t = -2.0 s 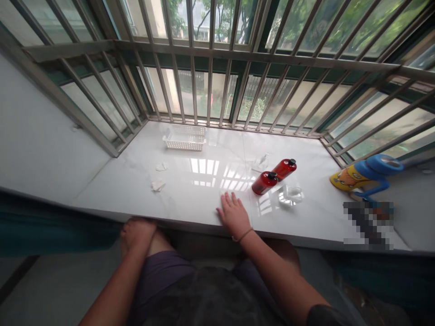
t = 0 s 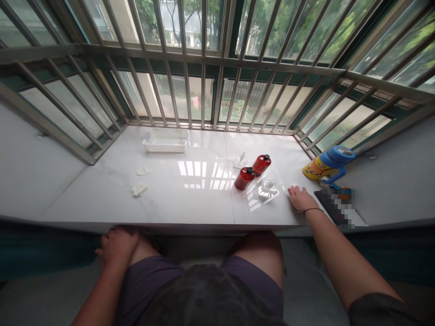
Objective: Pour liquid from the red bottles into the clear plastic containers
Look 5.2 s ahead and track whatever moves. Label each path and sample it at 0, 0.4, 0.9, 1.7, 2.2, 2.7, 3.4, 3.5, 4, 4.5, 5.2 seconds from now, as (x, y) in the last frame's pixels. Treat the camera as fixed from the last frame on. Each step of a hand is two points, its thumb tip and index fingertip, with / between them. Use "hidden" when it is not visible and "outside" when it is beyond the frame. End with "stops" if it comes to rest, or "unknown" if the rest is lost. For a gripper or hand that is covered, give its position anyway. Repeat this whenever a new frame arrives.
red bottle: (261, 165) (261, 165) (261, 165) (261, 165) (259, 165) (257, 157) (221, 196) stops
red bottle: (245, 178) (245, 178) (245, 178) (245, 178) (245, 178) (245, 178) (245, 178) (245, 178) (245, 177) (237, 161) (239, 159)
clear square plastic container: (239, 164) (239, 164) (239, 164) (195, 200) stops
clear square plastic container: (267, 191) (267, 191) (267, 191) (267, 191) (267, 191) (267, 191) (267, 191) (267, 191) (267, 191) (267, 191) (263, 181)
white pump dispenser head: (242, 157) (242, 157) (241, 155) (196, 190) (193, 193) stops
right hand: (286, 191)/(289, 188) (281, 162)/(281, 160) (240, 156)/(242, 151) (201, 193)/(198, 189) (253, 149)/(260, 150) (258, 144)/(264, 145) (216, 187)/(224, 186) (217, 184)/(227, 181) (244, 162)/(249, 164) (238, 150)/(243, 148) (265, 184)/(263, 172)

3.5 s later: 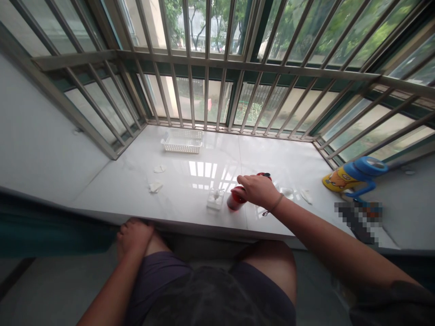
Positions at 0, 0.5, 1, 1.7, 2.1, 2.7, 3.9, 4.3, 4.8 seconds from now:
red bottle: (237, 199) (237, 199) (237, 199) (237, 199) (237, 199) (223, 191) (255, 195) (244, 213) (252, 195)
red bottle: (263, 177) (261, 182) (253, 165) stops
clear square plastic container: (215, 200) (215, 200) (215, 200) (215, 200) (215, 200) (215, 200) (215, 200) (207, 197) (198, 195)
clear square plastic container: (286, 193) (286, 193) (286, 193) (280, 188) (272, 174) (278, 173) stops
black bottle cap: (242, 192) (242, 192) (242, 192) (242, 192) (242, 192) (224, 186) (259, 191) (246, 213) (257, 190)
white pump dispenser head: (216, 195) (216, 195) (216, 195) (216, 195) (216, 195) (216, 195) (216, 195) (208, 192) (197, 191)
left hand: (150, 221)/(135, 222) (150, 220)/(135, 222) (149, 221)/(135, 222) (150, 220)/(135, 222) (149, 221)/(135, 222) (150, 220)/(136, 222) (176, 226)/(173, 227) (212, 204)/(202, 186) (199, 199)/(195, 187)
right hand: (234, 187)/(243, 185) (261, 166)/(266, 169) (254, 154)/(260, 153) (281, 191)/(279, 179) (271, 173)/(271, 167) (217, 193)/(221, 184) (249, 193)/(257, 186) (238, 214)/(243, 204) (247, 192)/(254, 185)

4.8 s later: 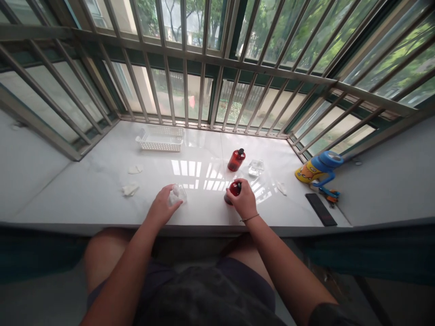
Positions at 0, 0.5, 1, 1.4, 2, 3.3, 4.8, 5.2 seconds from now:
red bottle: (233, 191) (211, 218) (220, 202) (220, 202) (217, 200) stops
clear square plastic container: (177, 196) (165, 197) stops
black bottle cap: (238, 187) (230, 192) (222, 198) (221, 197) (222, 198) (222, 197) (215, 233) (238, 210)
white pump dispenser head: (177, 191) (163, 192) stops
left hand: (179, 200)/(175, 187) (167, 200)/(150, 181) (225, 208)/(224, 186) (222, 201)/(227, 191) (227, 206)/(218, 189) (224, 204)/(225, 191) (211, 227)/(214, 232) (188, 216)/(186, 217)
right hand: (228, 189)/(234, 182) (205, 221)/(208, 208) (212, 206)/(221, 193) (214, 203)/(220, 191) (212, 204)/(221, 192) (210, 206)/(220, 192) (208, 239)/(206, 229) (235, 214)/(234, 208)

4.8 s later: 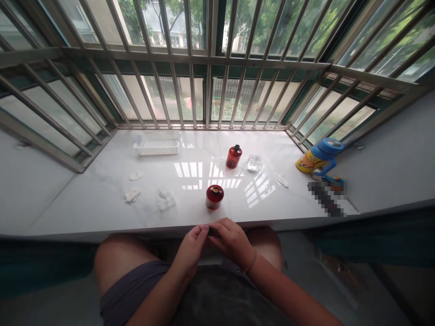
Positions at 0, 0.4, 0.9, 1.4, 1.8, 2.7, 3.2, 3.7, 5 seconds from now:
clear square plastic container: (166, 200) (166, 200) (166, 200) (183, 201) (184, 204) stops
black bottle cap: (211, 231) (235, 207) (268, 178) stops
white pump dispenser head: (163, 195) (163, 195) (172, 195) (181, 196) (182, 199) stops
left hand: (209, 225)/(214, 230) (186, 217)/(186, 218) (168, 193)/(154, 187) (187, 198)/(186, 191) (192, 202)/(186, 192) (188, 199)/(189, 192) (186, 202)/(190, 195) (190, 201)/(189, 195) (196, 207)/(185, 194)
right hand: (208, 238)/(205, 228) (235, 211)/(234, 204) (252, 202)/(253, 197) (239, 219)/(235, 216) (206, 247)/(202, 245) (203, 254)/(199, 254) stops

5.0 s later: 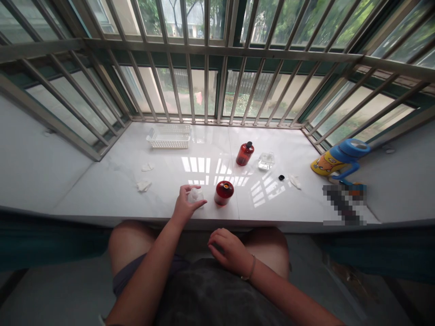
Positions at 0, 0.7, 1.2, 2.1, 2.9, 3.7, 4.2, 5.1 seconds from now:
clear square plastic container: (196, 197) (196, 197) (200, 206) stops
white pump dispenser head: (194, 193) (194, 193) (198, 201) (197, 203) (196, 202) (197, 201) (203, 194) (322, 174)
left hand: (205, 201)/(195, 187) (206, 200)/(194, 190) (209, 208)/(200, 196) stops
right hand: (212, 248)/(209, 248) (211, 246)/(207, 244) (199, 226)/(195, 203) (207, 217)/(200, 198) (208, 217)/(201, 199) (204, 219)/(200, 197) (203, 219)/(203, 193) (310, 177)/(321, 166)

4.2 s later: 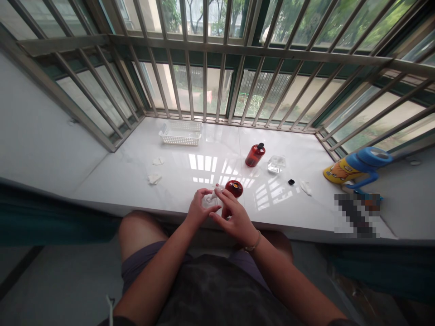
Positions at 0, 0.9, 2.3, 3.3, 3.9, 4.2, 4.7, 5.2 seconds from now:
red bottle: (234, 190) (234, 190) (234, 190) (234, 190) (234, 193) (239, 198) (246, 201) (242, 201)
white pump dispenser head: (218, 189) (337, 180) (335, 182) (323, 192) stops
right hand: (212, 215)/(214, 190) (323, 183)/(336, 172) (324, 182)/(327, 177) (287, 188)/(288, 185) (225, 199)/(234, 182) (229, 203)/(239, 188) (241, 211)/(250, 195) (237, 211)/(246, 190)

